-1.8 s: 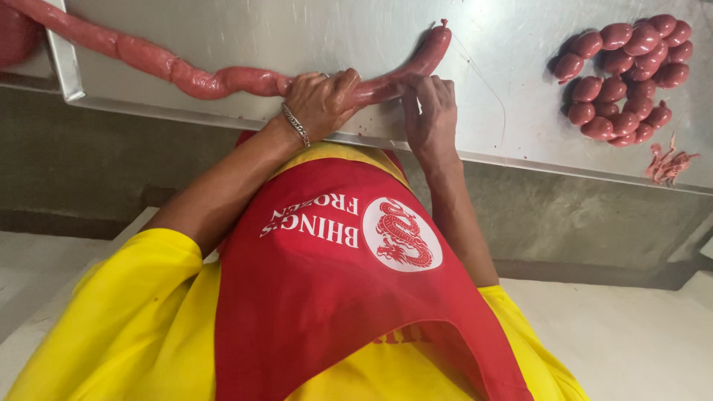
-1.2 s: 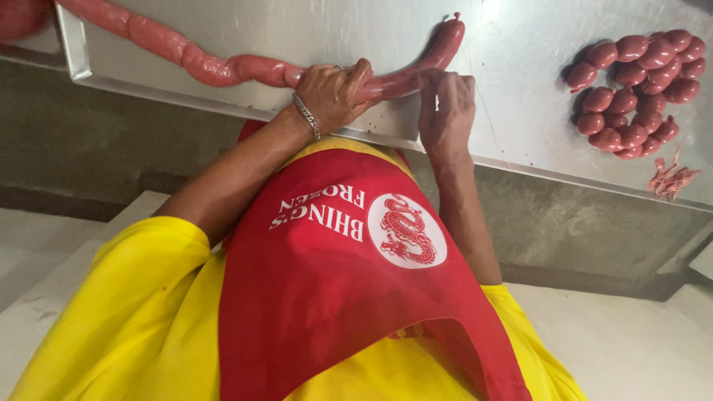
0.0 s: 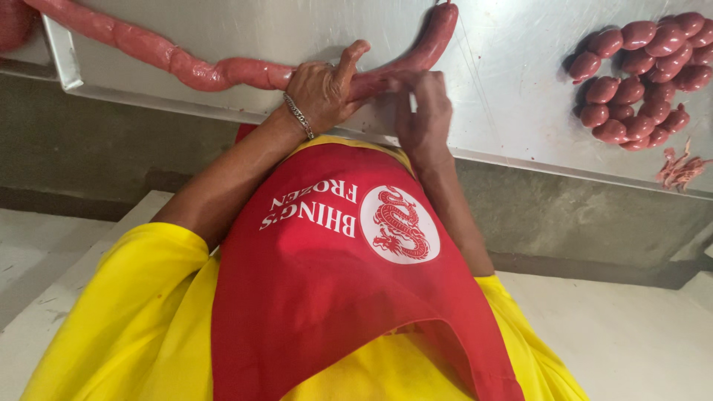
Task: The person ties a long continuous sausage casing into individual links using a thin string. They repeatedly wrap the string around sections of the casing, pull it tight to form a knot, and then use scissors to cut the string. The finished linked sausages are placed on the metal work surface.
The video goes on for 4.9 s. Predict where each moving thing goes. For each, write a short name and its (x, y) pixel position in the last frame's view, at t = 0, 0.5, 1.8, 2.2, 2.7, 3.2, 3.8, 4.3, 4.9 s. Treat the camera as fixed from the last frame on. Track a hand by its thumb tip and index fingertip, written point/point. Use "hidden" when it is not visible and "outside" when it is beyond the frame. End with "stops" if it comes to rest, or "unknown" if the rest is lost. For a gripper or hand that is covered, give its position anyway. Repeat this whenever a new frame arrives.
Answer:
long red sausage casing: (245, 72) (243, 73) (252, 60) (285, 61) (206, 38) (244, 30) (318, 65) (306, 63) (277, 59)
thin white string: (479, 95) hidden hidden hidden hidden (637, 163) (611, 180) (591, 193) (535, 199)
left hand: (373, 100)/(364, 45) (370, 95)/(372, 69) (370, 102)/(374, 61) (385, 96)/(383, 68) (304, 73)/(288, 68) (403, 89)/(401, 45) (488, 91)/(477, 96) (471, 86)/(457, 108) (470, 104)/(474, 81)
right hand: (402, 82)/(401, 77) (441, 53)/(441, 51) outside (627, 21)/outside (379, 69)/(394, 50) (612, 180)/(602, 180) (453, 127)/(465, 80) (514, 229)/(512, 225) (524, 216)/(515, 206)

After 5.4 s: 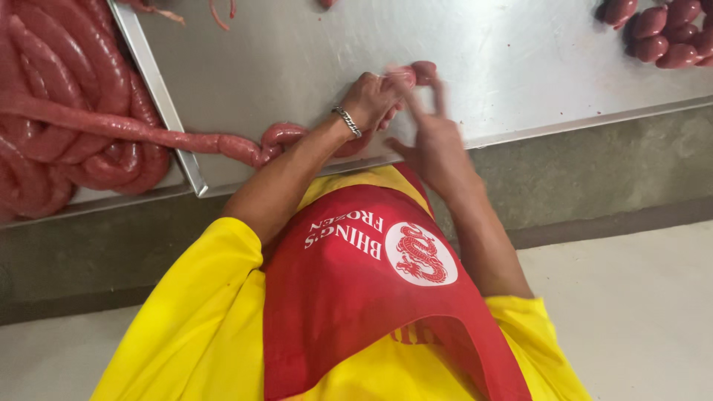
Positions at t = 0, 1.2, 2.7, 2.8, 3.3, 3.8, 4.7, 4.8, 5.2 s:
long red sausage casing: (245, 148) (238, 151) (235, 148) (233, 154) (227, 161) (233, 147) (224, 150) (222, 155) (235, 149)
thin white string: hidden hidden (485, 160) (502, 162) (571, 170) (560, 171) (544, 172) (565, 144) hidden
left hand: (407, 81)/(400, 104) (386, 100)/(386, 104) (370, 95)/(367, 119) (369, 96)/(366, 124) (353, 87)/(362, 106) (357, 96)/(357, 110) (340, 81)/(357, 93) (341, 99)/(353, 97) (352, 90)/(347, 117)
right hand: (410, 135)/(401, 84) (434, 97)/(426, 49) (399, 154)/(394, 116) (452, 159)/(445, 154) (478, 204)/(480, 207) (395, 81)/(375, 54) (494, 197)/(492, 200) (542, 163)/(536, 163) (368, 150)/(350, 116)

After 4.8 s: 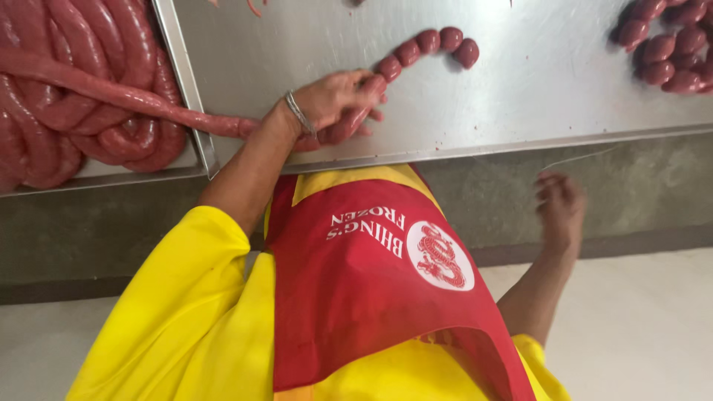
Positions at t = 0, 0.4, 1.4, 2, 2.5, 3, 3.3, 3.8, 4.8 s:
long red sausage casing: (239, 127) (249, 125) (260, 124) (255, 116) (254, 122) (263, 122) (256, 129) (258, 128) (259, 120)
thin white string: (568, 160) hidden hidden (577, 168) (533, 201) hidden hidden hidden hidden
left hand: (371, 85)/(380, 86) (378, 80)/(368, 107) (376, 99)/(378, 112) (376, 90)/(374, 101) (375, 81)/(375, 94) (385, 101)/(378, 112) (387, 76)/(396, 88) (388, 79)/(388, 98) (375, 102)/(382, 82)
right hand: (545, 176)/(539, 176) (386, 142)/(375, 105) (561, 150)/(559, 139) (563, 169)/(557, 174) (481, 206)/(479, 211) (414, 84)/(414, 50) (412, 133)/(390, 92) (519, 206)/(512, 206) (410, 110)/(408, 44)

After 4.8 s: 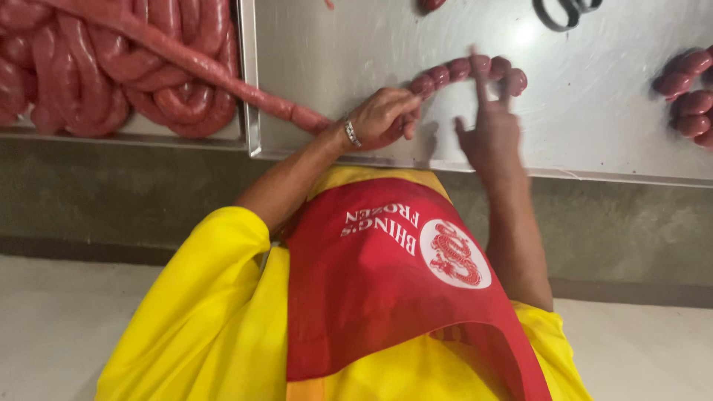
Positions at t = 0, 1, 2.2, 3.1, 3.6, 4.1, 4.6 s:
long red sausage casing: (299, 116) (300, 120) (319, 101) (370, 142) (385, 151) (378, 152) (399, 159)
thin white string: hidden (561, 237) hidden hidden (528, 204) (537, 248) (524, 245)
left hand: (413, 117)/(422, 99) (428, 86)/(419, 99) (401, 136)/(389, 109) (354, 160)/(349, 125) (373, 171)/(353, 146) (368, 172)/(371, 134) (400, 174)/(373, 163)
right hand: (445, 130)/(456, 67) (506, 237)/(503, 242) (541, 95)/(554, 83) (470, 194)/(486, 176) (561, 240)/(554, 239) (572, 260)/(572, 251) (571, 261)/(562, 248)

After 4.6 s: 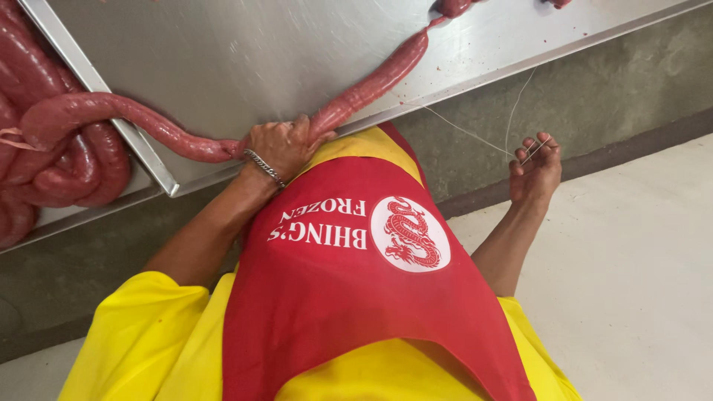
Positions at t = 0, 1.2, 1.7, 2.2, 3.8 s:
long red sausage casing: (323, 120) (377, 79) (387, 70) (391, 66) (389, 58)
left hand: (331, 136)/(300, 136) (393, 94)/(362, 69) (397, 86)/(368, 63) (394, 83)/(377, 52) (395, 72)/(373, 48)
right hand: (558, 147)/(544, 136) outside outside outside (475, 14)/(472, 9)

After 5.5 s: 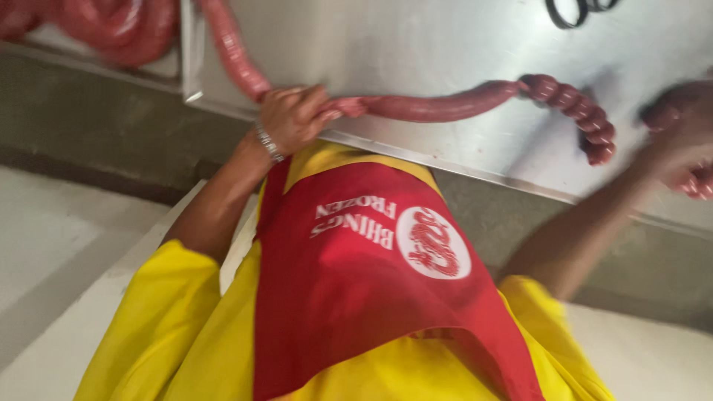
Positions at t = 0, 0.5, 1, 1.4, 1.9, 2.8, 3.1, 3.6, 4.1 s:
long red sausage casing: (356, 107) (381, 110) (447, 124) (432, 126) (423, 134) (405, 132) (403, 122) (384, 119) (374, 124)
thin white string: hidden hidden hidden hidden hidden (579, 237) (557, 238) (517, 209) (464, 170)
left hand: (336, 117)/(321, 100) (461, 138)/(471, 95) (532, 98)/(505, 120) (525, 87)/(490, 111) (510, 101)/(493, 116) (482, 90)/(467, 112) (475, 72)/(472, 101) (451, 86)/(439, 97) (452, 73)/(425, 103)
right hand: (686, 82)/(704, 75) (561, 152)/(585, 136) (502, 186)/(494, 176) (479, 174)/(470, 165) (561, 218)/(591, 206) (524, 254)/(520, 252) (468, 257)/(470, 258) (535, 94)/(559, 83) (473, 195)/(471, 187)

